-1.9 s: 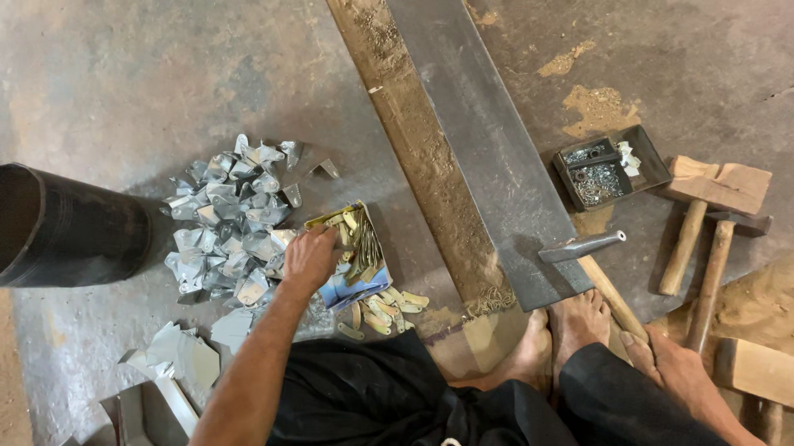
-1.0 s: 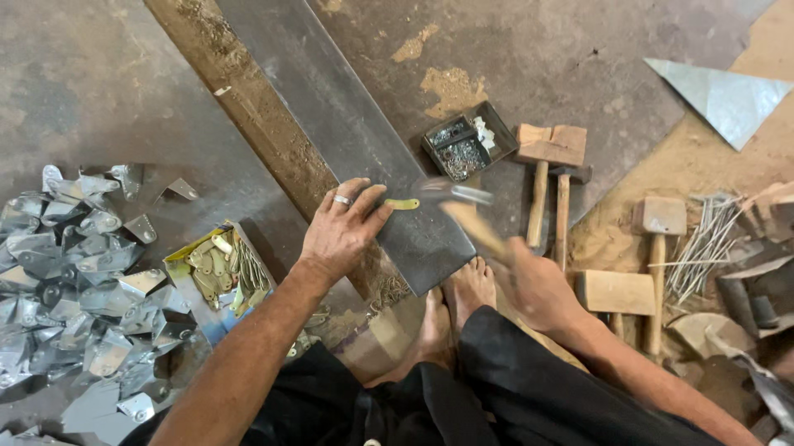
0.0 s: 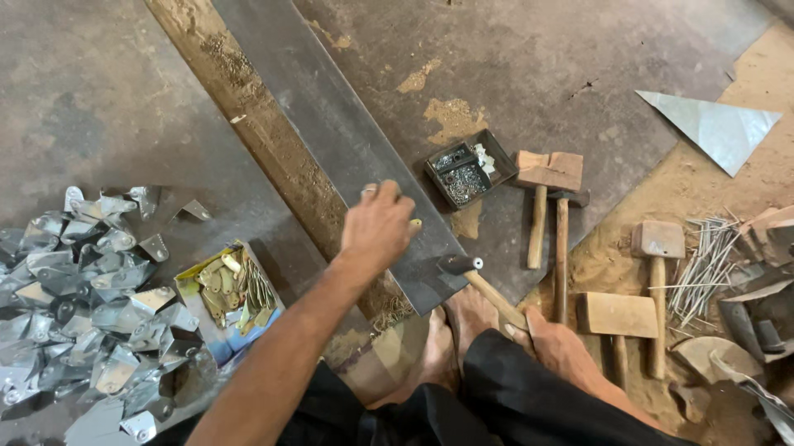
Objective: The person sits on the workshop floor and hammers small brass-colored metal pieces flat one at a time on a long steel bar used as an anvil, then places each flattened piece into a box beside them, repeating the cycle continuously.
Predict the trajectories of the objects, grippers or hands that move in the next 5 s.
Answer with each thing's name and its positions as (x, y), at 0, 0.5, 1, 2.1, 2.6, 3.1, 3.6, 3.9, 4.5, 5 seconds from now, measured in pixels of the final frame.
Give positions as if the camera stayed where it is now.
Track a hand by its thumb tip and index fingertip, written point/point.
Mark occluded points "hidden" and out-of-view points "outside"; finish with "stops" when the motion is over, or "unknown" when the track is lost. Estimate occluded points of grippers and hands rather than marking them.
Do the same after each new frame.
steel-headed hammer with wooden handle: (485, 289) (490, 256) (495, 195) (544, 200) (482, 260) (482, 243) (517, 222) (468, 237) (491, 271) (499, 245)
small flat brass piece: (414, 224) (394, 222) (393, 223) (261, 320) hidden hidden hidden hidden hidden hidden
left hand: (410, 223)/(407, 203) (386, 220)/(379, 216) (384, 226)/(374, 226) (277, 314)/(271, 305) (223, 288)/(221, 293) (383, 233)/(381, 225) (389, 236)/(382, 230) (389, 234)/(382, 229) (411, 234)/(412, 231) (387, 230)/(376, 231)
right hand: (524, 324)/(523, 309) (526, 298)/(533, 309) (520, 259)/(518, 256) (460, 275)/(464, 262) (504, 305)/(513, 283) (511, 280)/(518, 276) (528, 275)/(526, 274) (498, 275)/(502, 273) (512, 313)/(525, 301) (526, 289)/(532, 285)

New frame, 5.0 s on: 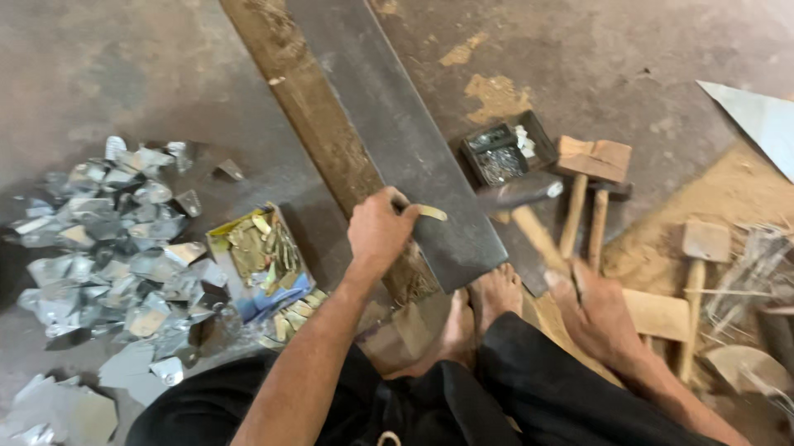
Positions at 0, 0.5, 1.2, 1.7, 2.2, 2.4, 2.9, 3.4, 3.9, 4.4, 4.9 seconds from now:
steel-headed hammer with wooden handle: (533, 232) (552, 199) (506, 252) (509, 259) (506, 254) (532, 232) (560, 207) (576, 228) (522, 279) (509, 249) (506, 240)
small flat brass piece: hidden hidden hidden hidden (311, 224) (427, 219) (437, 217) (436, 216) (435, 220) (434, 225) (437, 228)
left hand: (419, 207)/(406, 206) (421, 206)/(405, 208) (275, 260)/(276, 256) (256, 247)/(251, 249) (297, 233)/(296, 231) (420, 213)/(421, 203) (431, 214)/(417, 210) (426, 216)/(417, 211) (439, 230)/(438, 219) (430, 214)/(408, 220) (432, 217)/(411, 223)
right hand: (558, 280)/(564, 276) (565, 260)/(561, 248) (522, 289)/(528, 274) (523, 292)/(527, 277) (526, 292)/(529, 281) (564, 283)/(570, 271) (569, 264)/(563, 266) (561, 267)/(558, 243) (539, 313)/(552, 304) (523, 279)/(537, 282) (539, 287)/(552, 283)

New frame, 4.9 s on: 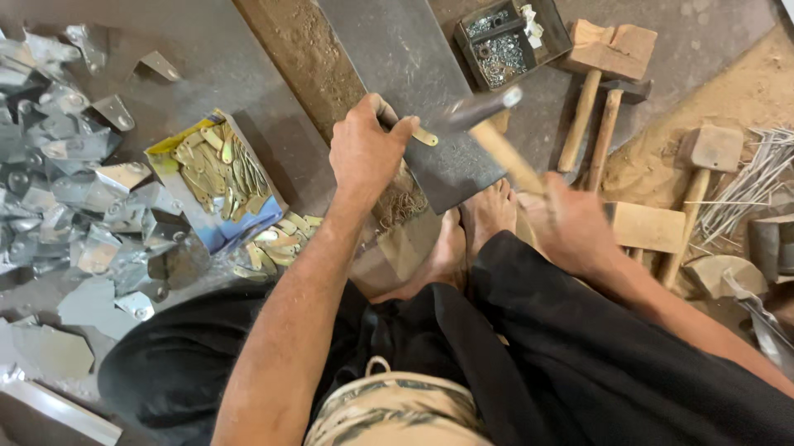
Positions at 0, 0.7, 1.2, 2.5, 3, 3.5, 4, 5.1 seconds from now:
steel-headed hammer with wooden handle: (500, 149) (517, 147) (527, 147) (647, 162) (476, 160) (498, 189) (494, 142) (515, 165)
small flat brass piece: hidden hidden hidden (410, 129) (408, 126) (416, 149) (415, 122) hidden
left hand: (415, 121)/(391, 130) (326, 206)/(309, 190) (218, 205)/(218, 208) (398, 126)/(383, 119) (400, 120)/(387, 113) (421, 121)/(423, 104) (403, 112)/(386, 116) (229, 189)/(217, 188)
right hand: (533, 201)/(547, 195) (546, 184)/(546, 168) (544, 208)/(553, 196) (565, 205)/(574, 207) (524, 211)/(536, 205) (528, 231)/(538, 228) (517, 183)/(531, 185) (527, 212)/(534, 197)

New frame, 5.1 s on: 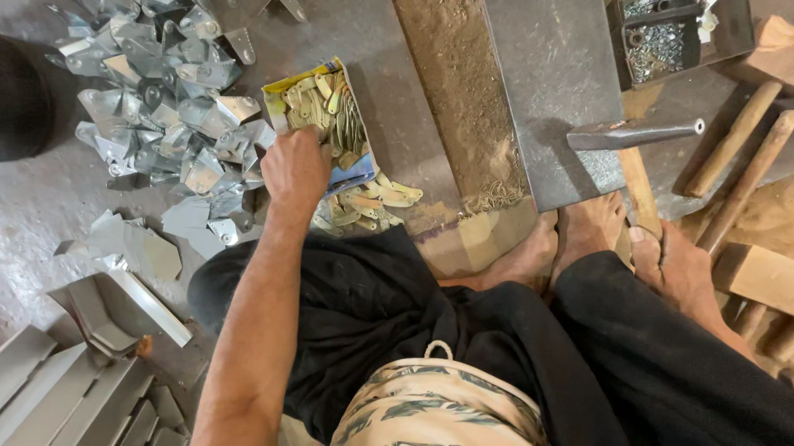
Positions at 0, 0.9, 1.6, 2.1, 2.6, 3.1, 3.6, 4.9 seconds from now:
steel-headed hammer with wooden handle: (634, 173) (787, 165) (620, 142) (613, 172) (616, 192) (733, 164) outside (626, 196)
left hand: (328, 138)/(317, 135) (489, 141)/(524, 110) (491, 138)/(532, 103) (500, 143)/(533, 103) (539, 122)/(540, 113) (529, 106)/(509, 103) (530, 105)/(508, 107) (312, 93)/(301, 91)
right hand: (634, 229)/(645, 214) (731, 241)/(717, 250) (651, 219)/(668, 225) (634, 237)/(644, 225) (622, 249)/(638, 232) (712, 235)/(713, 235) (759, 242)/(747, 232) (633, 252)/(646, 240)

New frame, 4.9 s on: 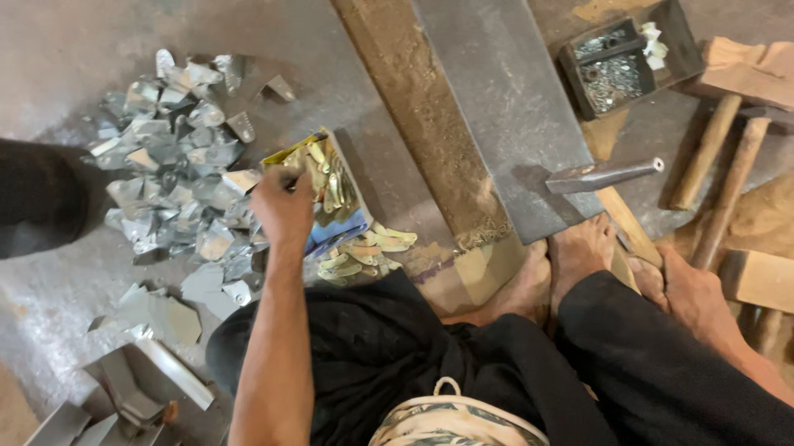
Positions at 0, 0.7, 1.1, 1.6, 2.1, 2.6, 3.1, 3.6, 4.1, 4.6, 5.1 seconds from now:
steel-headed hammer with wooden handle: (619, 213) (643, 217) (698, 222) (604, 187) (613, 193) (608, 211) (597, 188) (675, 167) (601, 222) (607, 213) (616, 200)
small flat brass piece: hidden (521, 159) (520, 157) (518, 156) (523, 156) (518, 163) (515, 164) (514, 163) (444, 226) hidden hidden
left hand: (308, 160)/(298, 159) (482, 181)/(506, 154) (482, 179)/(506, 152) (474, 177)/(506, 151) (486, 163)/(513, 134) (519, 143)/(513, 131) (506, 145)/(479, 155) (505, 150)/(476, 158) (434, 210)/(427, 197) (320, 128)/(306, 137) (399, 137)/(399, 125)
right hand: (637, 268)/(648, 253) (645, 254)/(656, 248) (655, 248)/(657, 228) (648, 247)/(663, 223) (645, 257)/(667, 254) (642, 264)/(649, 267) (641, 245)/(653, 222) (693, 247)/(697, 260) (622, 267)/(635, 253) (628, 263)/(640, 258) (644, 250)/(650, 246)

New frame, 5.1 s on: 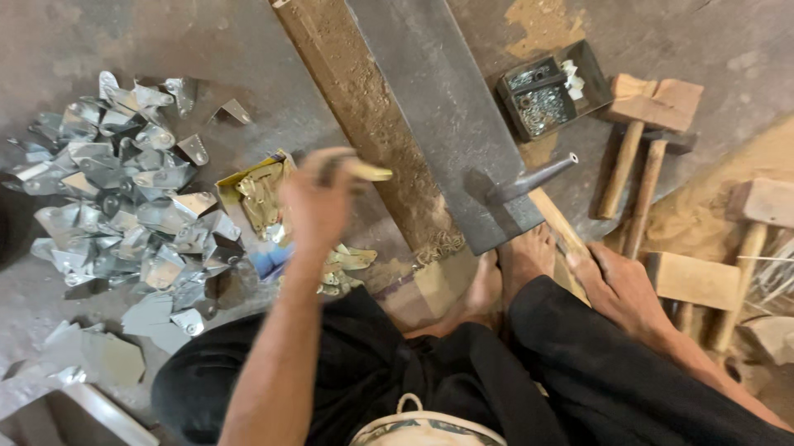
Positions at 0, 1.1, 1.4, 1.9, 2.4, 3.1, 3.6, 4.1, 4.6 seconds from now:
steel-headed hammer with wooden handle: (552, 216) (683, 164) (566, 168) (541, 217) (576, 209) (579, 227) (531, 212) (555, 223) (553, 228)
small flat brass piece: (368, 172) (463, 174) (463, 172) (468, 174) (463, 182) (465, 181) (462, 180) hidden hidden
left hand: (353, 161)/(353, 150) (449, 168)/(438, 166) (450, 167)/(437, 165) (465, 172)/(461, 158) (454, 168)/(440, 167) (454, 170)/(435, 173) (450, 173)/(424, 170) (280, 203)/(274, 190) (287, 217)/(271, 209)
right hand: (578, 259)/(584, 256) (641, 236)/(631, 241) (586, 226)/(590, 231) (571, 260)/(593, 261) (599, 261)/(612, 274) (576, 257)/(584, 233) (562, 259)/(577, 247) (571, 264)/(585, 254) (573, 270)/(588, 257)

